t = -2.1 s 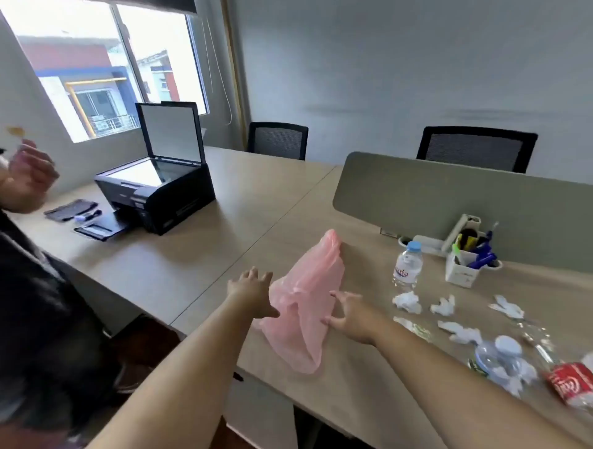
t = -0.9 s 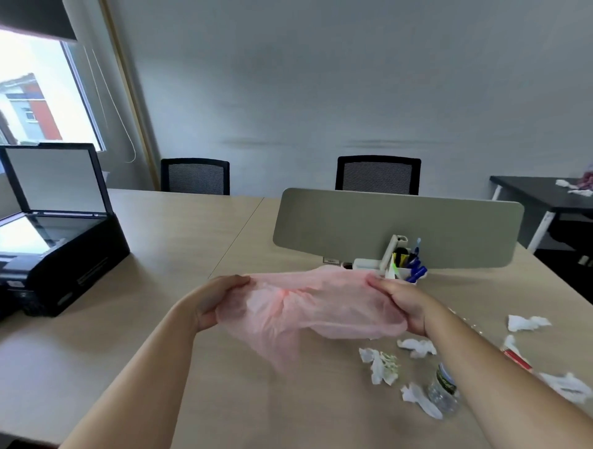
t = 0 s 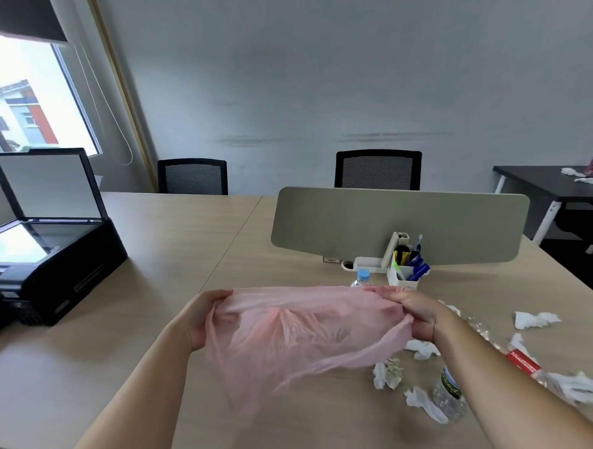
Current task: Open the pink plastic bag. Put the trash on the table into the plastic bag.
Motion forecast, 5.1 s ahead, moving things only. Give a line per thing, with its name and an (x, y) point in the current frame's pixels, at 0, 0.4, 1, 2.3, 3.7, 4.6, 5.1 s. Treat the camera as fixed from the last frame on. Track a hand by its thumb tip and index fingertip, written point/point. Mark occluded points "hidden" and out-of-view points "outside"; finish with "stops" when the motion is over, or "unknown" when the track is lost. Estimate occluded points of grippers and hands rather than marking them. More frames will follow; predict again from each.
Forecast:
pink plastic bag: (301, 335) (310, 351) (367, 346) (364, 326) (377, 342) (376, 344) (339, 323)
left hand: (235, 296)/(241, 305) (297, 289)/(289, 267) (324, 268)/(337, 254) (311, 245)/(322, 244) (315, 260)/(319, 272) (328, 263)/(360, 239) (290, 259)/(291, 230)
right hand: (374, 295)/(360, 293) (367, 271)/(361, 288) (401, 340)/(408, 289) (391, 312)/(393, 296) (460, 262)/(449, 271) (442, 279)/(433, 281) (448, 363)/(447, 340)

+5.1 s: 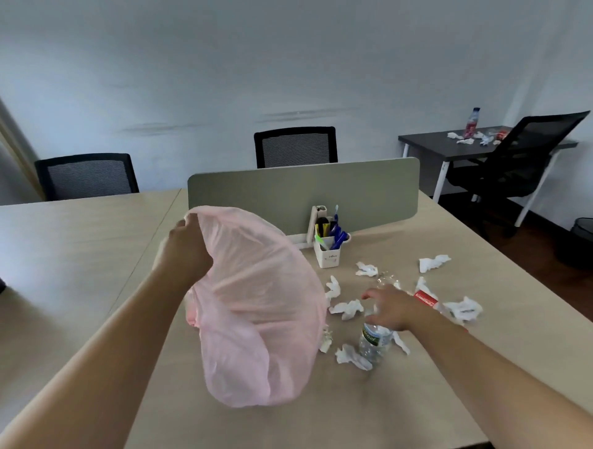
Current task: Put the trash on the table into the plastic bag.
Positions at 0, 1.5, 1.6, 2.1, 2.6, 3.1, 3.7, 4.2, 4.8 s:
pink plastic bag: (258, 305) (238, 316) (239, 317) (239, 324) (234, 333) (249, 336) (245, 328) (249, 333) (251, 333)
small bottle with white cap and dark label: (374, 340) (239, 343) stops
small bottle with blue cap and white label: hidden (292, 277) (292, 280) (249, 289) (241, 319) stops
stained crumpled tissue: (325, 340) (325, 340) (325, 340) (325, 340) (325, 340) (330, 351) (235, 348) hidden hidden
crumpled white tissue: (332, 289) (332, 289) (332, 289) (332, 289) (332, 289) (332, 289) (332, 289) (332, 289) (312, 289)
small crumpled white tissue: (347, 309) (347, 309) (347, 309) (347, 309) (347, 309) (347, 309) (347, 309) (347, 309) (327, 294)
left hand: (195, 251)/(193, 220) (203, 279)/(201, 232) (203, 282)/(199, 235) (210, 292)/(208, 244) (208, 308)/(210, 257) (231, 312)/(227, 267) (214, 306)/(216, 260) (231, 303)/(230, 261) (235, 303)/(231, 262)
right hand: (363, 317)/(362, 297) (282, 260)/(276, 249) (292, 265)/(283, 262) (261, 253)/(261, 257) (235, 313)/(231, 300) (318, 350)/(297, 330) (233, 359)/(219, 327) (314, 291)/(332, 272) (321, 297)/(320, 297)

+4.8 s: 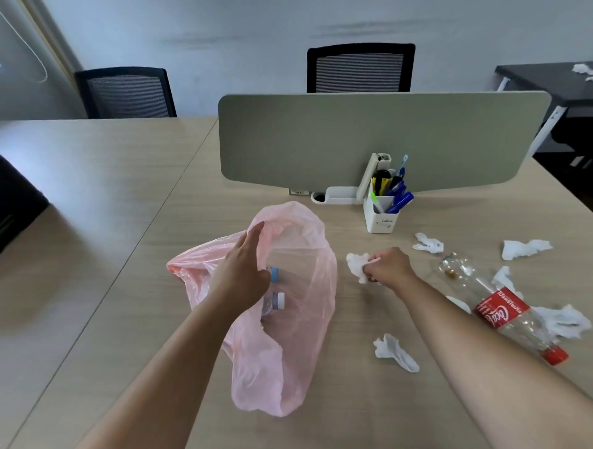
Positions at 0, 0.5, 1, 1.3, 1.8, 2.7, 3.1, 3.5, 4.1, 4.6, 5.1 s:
pink plastic bag: (276, 310) (266, 321) (285, 309) (312, 295) (308, 313) (269, 281) (299, 249) (343, 266) (397, 286) (415, 282) (397, 282)
small bottle with white cap and dark label: (271, 302) hidden hidden hidden hidden hidden (331, 251) (371, 275) stops
small bottle with blue cap and white label: (271, 278) (271, 278) (271, 278) (271, 278) (271, 278) (272, 273) (333, 228) hidden hidden hidden (349, 261)
empty Coca-Cola bottle: (500, 307) (500, 307) (500, 307) (500, 307) (500, 307) (500, 307) (500, 307) (500, 307) (510, 273) (399, 283) (336, 281)
crumpled white tissue: (359, 267) (258, 325) (282, 323) (297, 322) (321, 320) hidden hidden hidden hidden hidden hidden
small crumpled white tissue: (375, 270) (269, 319) hidden hidden hidden hidden hidden hidden hidden hidden hidden
ragged white tissue: (459, 304) (459, 304) (459, 304) (434, 313) (400, 323) hidden hidden hidden hidden hidden hidden
left hand: (260, 271)/(260, 219) (240, 275)/(246, 222) (321, 277)/(332, 230) (363, 256)/(374, 212) (296, 279)/(301, 219) (182, 278)/(187, 209) (219, 292)/(217, 229) (281, 266)/(257, 209) (338, 310)/(312, 241) (363, 295)/(336, 220) (352, 280)/(322, 212)
right hand: (368, 274)/(366, 272) (268, 321)/(259, 284) (396, 334)/(424, 290) (384, 353)/(398, 309) (411, 340)/(404, 336) (336, 295)/(328, 293) (383, 230)/(367, 218) (444, 241)/(451, 233) (499, 299)/(532, 263) (421, 303)/(399, 261) (425, 261)/(411, 256)

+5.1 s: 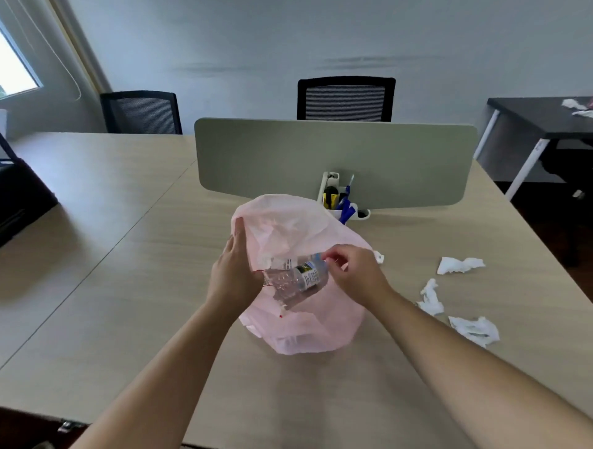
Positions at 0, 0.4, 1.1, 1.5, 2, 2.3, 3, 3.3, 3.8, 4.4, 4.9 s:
pink plastic bag: (298, 276) (304, 279) (296, 280) (294, 282) (304, 275) (307, 273) (297, 291) (303, 288) (290, 277) (300, 241) (356, 222)
small bottle with blue cap and white label: (285, 265) (285, 265) (285, 265) (285, 265) (285, 265) hidden hidden hidden hidden (341, 233) (363, 252)
empty Coca-Cola bottle: (267, 279) (267, 279) (267, 279) (267, 279) hidden hidden hidden hidden hidden (296, 312) (339, 277)
flat crumpled white tissue: (459, 265) (459, 265) (459, 265) (459, 265) (459, 265) (459, 265) (444, 275) (416, 267) hidden hidden hidden
wide crumpled white tissue: (476, 330) (459, 324) hidden hidden hidden hidden hidden hidden hidden hidden hidden
left hand: (260, 271)/(238, 213) (281, 276)/(266, 224) (261, 270)/(246, 219) (248, 273)/(233, 219) (276, 265)/(257, 211) (285, 261)/(270, 208) (308, 277)/(285, 234) (312, 279)/(294, 236) (266, 272)/(247, 221) (226, 239)/(216, 192) (277, 213)/(256, 162)
right hand: (328, 261)/(320, 257) (447, 329)/(459, 314) (397, 267)/(400, 288) (365, 262)/(363, 260) (387, 238)/(397, 250) (315, 256)/(297, 250) (450, 277)/(449, 278) (414, 268)/(412, 270) (321, 272)/(328, 260) (396, 194)/(381, 188) (488, 153)/(461, 143)

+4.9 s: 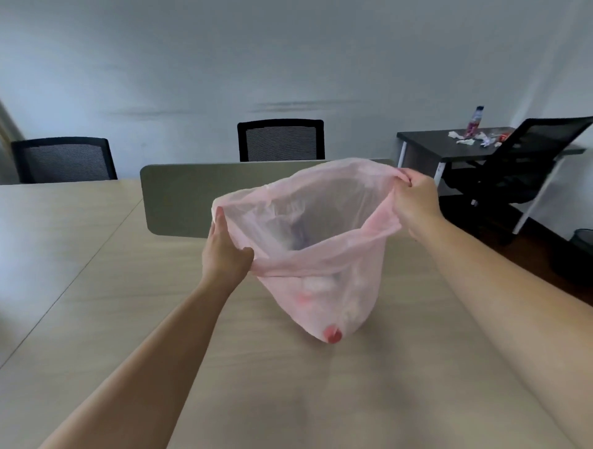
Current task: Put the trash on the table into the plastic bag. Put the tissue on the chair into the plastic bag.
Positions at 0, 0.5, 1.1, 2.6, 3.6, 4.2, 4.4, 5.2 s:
pink plastic bag: (313, 248) (325, 291) (325, 286) stops
small bottle with blue cap and white label: (322, 275) (346, 289) hidden hidden hidden hidden hidden hidden
empty Coca-Cola bottle: (306, 301) (301, 314) hidden hidden hidden hidden hidden hidden
left hand: (242, 250)/(216, 205) (271, 318)/(263, 259) outside unknown
right hand: (403, 183)/(383, 177) (384, 243)/(397, 247) (452, 414)/(450, 401) unknown

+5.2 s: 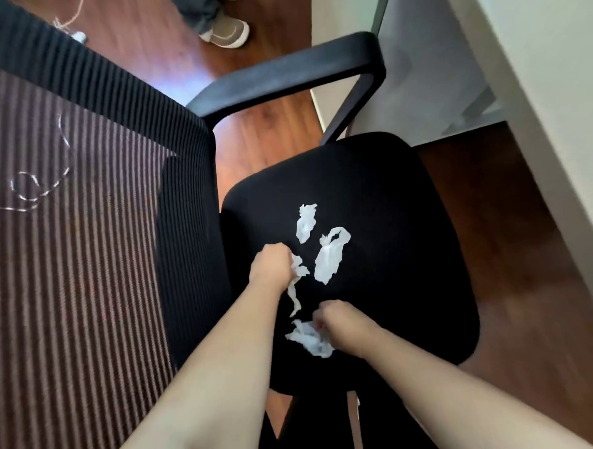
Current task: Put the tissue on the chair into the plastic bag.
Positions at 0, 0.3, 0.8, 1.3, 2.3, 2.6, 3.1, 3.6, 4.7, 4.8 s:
black mesh office chair: (236, 278) (236, 278) (236, 278) (236, 278) (236, 278) (236, 278) (228, 323) (144, 418) hidden hidden
thin torn white tissue: (296, 276) (293, 256) (293, 258) (410, 53) hidden hidden hidden hidden hidden hidden
small white tissue piece: (306, 222) (307, 221) (301, 235) outside hidden hidden hidden hidden hidden hidden
looped white tissue: (330, 255) (329, 251) (330, 252) outside hidden hidden hidden hidden hidden hidden
rounded crumpled white tissue: (311, 338) (326, 275) (339, 275) outside hidden hidden hidden hidden hidden hidden
left hand: (285, 269)/(285, 267) (294, 231)/(295, 232) (280, 233)/(288, 234) outside unknown
right hand: (326, 326)/(319, 327) (335, 270)/(333, 271) (352, 253)/(338, 256) outside unknown

